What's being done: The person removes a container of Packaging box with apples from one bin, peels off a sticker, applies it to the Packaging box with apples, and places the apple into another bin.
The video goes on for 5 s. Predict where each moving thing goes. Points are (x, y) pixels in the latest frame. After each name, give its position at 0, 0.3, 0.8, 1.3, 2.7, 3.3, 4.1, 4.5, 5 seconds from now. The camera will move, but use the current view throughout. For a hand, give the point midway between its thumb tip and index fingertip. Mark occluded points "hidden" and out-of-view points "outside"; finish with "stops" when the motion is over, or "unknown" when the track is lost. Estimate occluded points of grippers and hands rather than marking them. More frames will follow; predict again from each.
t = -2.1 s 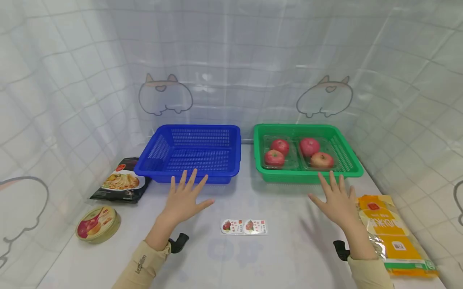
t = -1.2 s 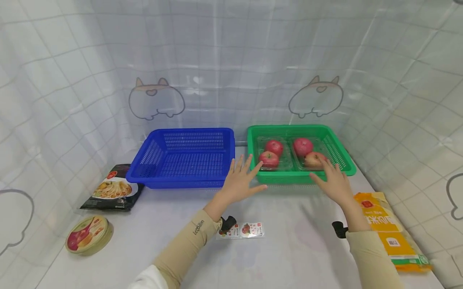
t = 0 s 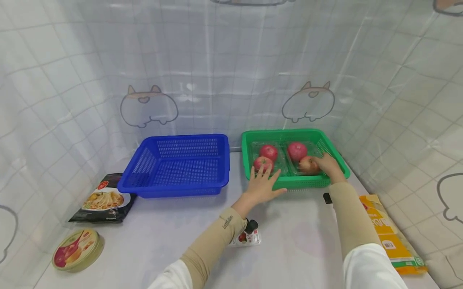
clear plastic box with two apples: (304, 157) (303, 157) (303, 157) (307, 151) (285, 145) (279, 143) (270, 152) (265, 156) (257, 167)
right hand: (314, 154) (312, 158) (311, 157) (318, 150) (292, 152) (310, 140) (290, 148) (286, 155) (279, 168)

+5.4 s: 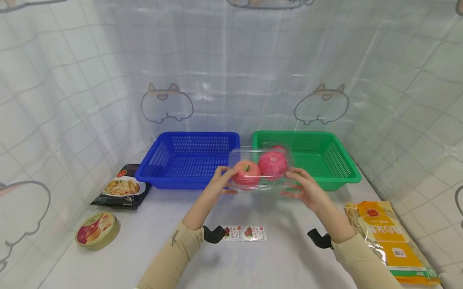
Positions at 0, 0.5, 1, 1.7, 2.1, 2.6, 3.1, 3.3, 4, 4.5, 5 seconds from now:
clear plastic box with two apples: (260, 169) (253, 180) (248, 195) (245, 209) stops
fruit label sticker: (254, 233) (254, 233) (254, 233) (254, 233) (254, 233) (254, 233) (254, 233) (254, 233) (254, 233) (254, 234) (248, 246)
sticker backing strip with label: (242, 234) (242, 234) (242, 234) (242, 234) (242, 234) (242, 234) (242, 234) (242, 234) (238, 233) (242, 234) (237, 248)
left hand: (227, 170) (221, 183) (216, 199) (215, 211) (216, 210) (216, 209) (214, 208) (210, 208) (207, 222) (210, 229) (222, 240)
right hand: (282, 173) (275, 183) (271, 196) (266, 212) (263, 211) (262, 210) (263, 211) (267, 208) (242, 250) (243, 262) (239, 272)

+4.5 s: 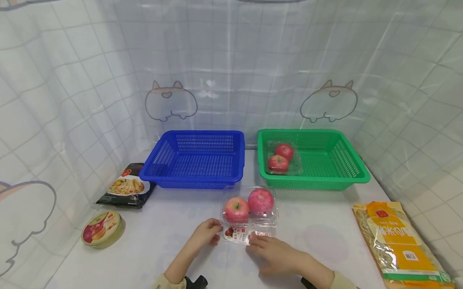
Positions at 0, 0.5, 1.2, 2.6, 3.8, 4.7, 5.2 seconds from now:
fruit label sticker: (259, 234) (253, 247) (245, 253) hidden (251, 203) stops
sticker backing strip with label: (247, 234) (242, 249) (239, 251) (229, 255) (233, 252) stops
left hand: (215, 229) (227, 241) (231, 257) (229, 256) (221, 222) (236, 207) (238, 204)
right hand: (248, 263) (244, 274) (241, 262) (238, 255) (248, 200) stops

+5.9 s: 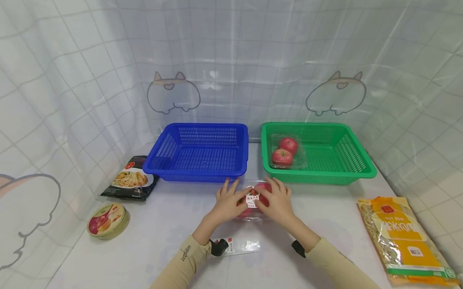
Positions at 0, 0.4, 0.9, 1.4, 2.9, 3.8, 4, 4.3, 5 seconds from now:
clear plastic box with two apples: (252, 201) (252, 201) (252, 201) (252, 201) (247, 210) (217, 167) (216, 163) (214, 162) (200, 154)
fruit label sticker: (252, 197) (253, 198) (252, 197) (252, 196) (251, 205) (220, 161) (218, 158) (216, 156) (202, 147)
left hand: (243, 197) (243, 196) (235, 192) (221, 193) (219, 208) (193, 181) (192, 178) (191, 177) (178, 170)
right hand: (250, 196) (251, 198) (261, 190) (270, 197) (265, 192) (239, 170) (229, 169) (223, 168) (210, 156)

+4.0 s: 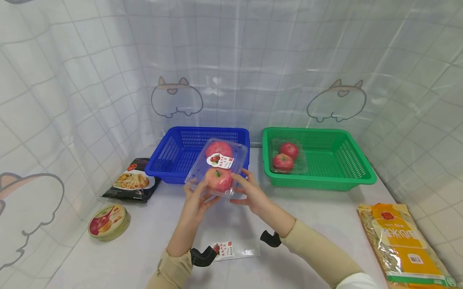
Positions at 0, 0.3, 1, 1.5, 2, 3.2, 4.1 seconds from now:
clear plastic box with two apples: (218, 166) (215, 164) (202, 157) (194, 149) (193, 145) (191, 151) (188, 159)
fruit label sticker: (220, 161) (218, 159) (204, 150) (197, 142) (193, 137) (192, 145) (189, 155)
left hand: (194, 181) (193, 179) (180, 172) (168, 167) (146, 171) (148, 174) (149, 176)
right hand: (231, 173) (225, 171) (212, 159) (204, 150) (200, 146) (195, 152) (191, 164)

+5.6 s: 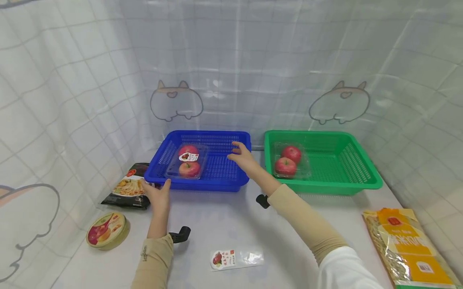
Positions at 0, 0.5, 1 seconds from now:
left hand: (145, 179) (161, 170) unknown
right hand: (224, 149) (252, 145) unknown

